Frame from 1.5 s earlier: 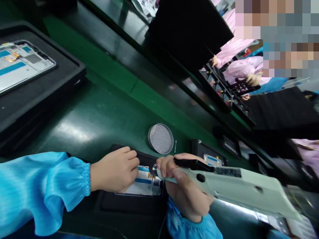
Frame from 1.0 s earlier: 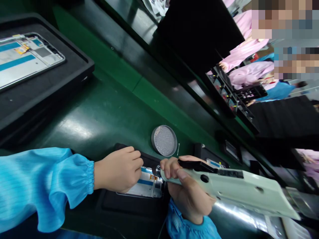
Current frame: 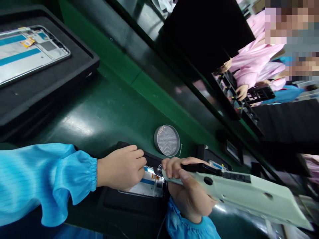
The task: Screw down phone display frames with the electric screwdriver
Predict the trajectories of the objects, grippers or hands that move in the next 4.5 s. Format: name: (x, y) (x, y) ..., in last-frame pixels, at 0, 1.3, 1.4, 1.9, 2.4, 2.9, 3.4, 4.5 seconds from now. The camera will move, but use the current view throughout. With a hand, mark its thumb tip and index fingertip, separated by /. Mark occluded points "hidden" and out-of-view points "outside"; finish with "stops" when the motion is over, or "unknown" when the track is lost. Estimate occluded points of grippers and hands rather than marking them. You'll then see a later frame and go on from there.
white electric screwdriver: (235, 192) hidden hidden outside outside outside outside outside
black foam tray: (136, 186) (136, 186) (136, 186) (136, 186) (136, 186) (136, 186) (136, 186) (129, 160)
phone display frame with blue strips: (143, 182) (155, 208) (154, 208) (152, 204) (148, 202) (147, 201) (144, 200) (123, 158)
left hand: (142, 170)/(134, 172) (150, 222)/(160, 215) (150, 223)/(160, 215) (150, 221)/(162, 215) (150, 218)/(165, 214) (152, 222)/(165, 215) (149, 223)/(169, 216) (137, 144)/(135, 146)
right hand: (180, 169)/(186, 164) outside outside outside outside outside outside outside

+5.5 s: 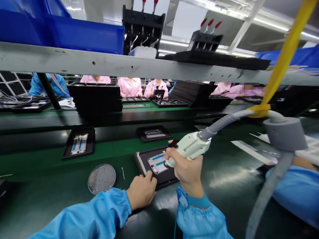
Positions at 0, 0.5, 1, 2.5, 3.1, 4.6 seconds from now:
white electric screwdriver: (188, 148) (226, 151) (140, 165) (92, 193) (83, 201) (135, 173)
black foam tray with tape strip: (160, 166) (144, 184) outside outside stops
phone display frame with blue strips: (159, 163) (145, 182) outside outside outside outside
left hand: (155, 193)/(152, 182) (110, 227)/(113, 228) outside outside/(95, 238) outside outside
right hand: (167, 147)/(171, 147) (193, 145)/(207, 152) (123, 166)/(128, 159) (91, 194)/(88, 186) (81, 209)/(78, 199) (120, 174)/(122, 166)

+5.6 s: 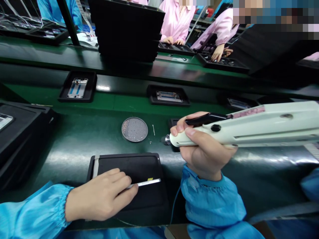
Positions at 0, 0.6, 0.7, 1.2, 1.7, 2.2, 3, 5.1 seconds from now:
white electric screwdriver: (244, 130) (239, 128) (237, 128) (225, 132) (221, 133) (227, 132) (229, 131) (260, 111)
black foam tray with tape strip: (126, 183) (126, 183) (126, 183) (126, 183) (126, 183) (126, 183) (126, 183) (98, 88)
phone display frame with blue strips: (136, 185) (137, 190) (137, 191) (138, 190) (136, 183) (138, 189) (138, 192) (99, 84)
left hand: (125, 191)/(137, 187) (127, 199)/(138, 192) (127, 200)/(137, 193) (128, 202)/(138, 195) (125, 190)/(137, 186) (127, 196)/(143, 189) (128, 200)/(148, 193) (91, 78)/(87, 77)
right hand: (185, 126)/(191, 120) (186, 125)/(191, 120) (186, 124)/(191, 121) (184, 124)/(190, 124) (184, 123)/(188, 124) (184, 125)/(192, 123) (185, 127)/(189, 123) (223, 101)/(232, 97)

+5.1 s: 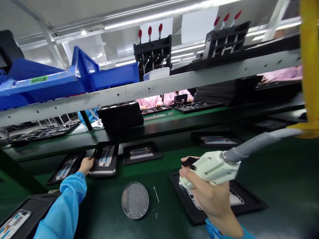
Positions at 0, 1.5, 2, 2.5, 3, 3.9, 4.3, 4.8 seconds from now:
white electric screwdriver: (209, 169) (190, 176) (171, 175) (174, 172) (176, 171) (176, 172) (176, 171) (163, 171)
black foam tray with tape strip: (105, 159) (83, 168) stops
phone display frame with blue strips: (106, 156) (85, 165) stops
black foam tray: (217, 197) hidden outside stops
phone display frame with blue strips: (217, 197) hidden outside stops
round metal screw dish: (135, 200) (135, 200) (136, 202) (133, 206) (141, 203) stops
right hand: (180, 165)/(187, 159) (166, 177)/(173, 172) (156, 179)/(160, 169) (158, 176)/(163, 170) (160, 173)/(163, 167) (157, 172)/(161, 168) (157, 172)/(161, 167) (148, 174)/(150, 167)

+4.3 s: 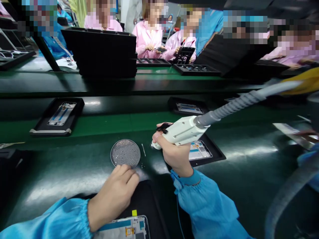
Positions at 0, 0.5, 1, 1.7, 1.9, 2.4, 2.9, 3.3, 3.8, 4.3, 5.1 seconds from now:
white electric screwdriver: (180, 132) (167, 132) (133, 128) (127, 130) (127, 132) (125, 192) (121, 192) (116, 194) (115, 195) (135, 186) (212, 134)
phone display frame with blue strips: (122, 229) (122, 229) (122, 229) (122, 229) (122, 229) (122, 229) (122, 229) (122, 229) (122, 229) (122, 229) (128, 237)
left hand: (133, 180)/(137, 183) (118, 228)/(120, 205) (120, 216)/(122, 211) (119, 217)/(119, 209) (120, 225)/(121, 213) (118, 235)/(119, 214) (120, 237)/(120, 215) (121, 238)/(121, 216) (121, 236)/(121, 216) (121, 236)/(116, 212) outside
right hand: (154, 132)/(159, 127) (142, 133)/(146, 126) (115, 134)/(119, 128) (110, 136)/(114, 133) (113, 137)/(115, 129) (114, 195)/(110, 182) (113, 192)/(108, 181) (109, 194)/(106, 183) (108, 191)/(105, 187) (113, 185)/(115, 175) (162, 142)/(162, 133)

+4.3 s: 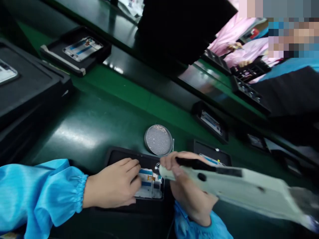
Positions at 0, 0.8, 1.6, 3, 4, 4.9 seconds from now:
white electric screwdriver: (229, 186) outside outside (307, 171) (303, 171) (304, 169)
phone display frame with blue strips: (142, 184) (157, 211) (153, 212) (150, 207) stops
left hand: (137, 197)/(138, 178) (148, 225)/(157, 216) (144, 219)/(163, 216) (134, 213)/(164, 213) stops
right hand: (175, 165)/(182, 158) (253, 155)/(270, 148) (243, 149)/(260, 145) (245, 150)/(255, 144) (241, 149)/(252, 146) (238, 148)/(253, 143)

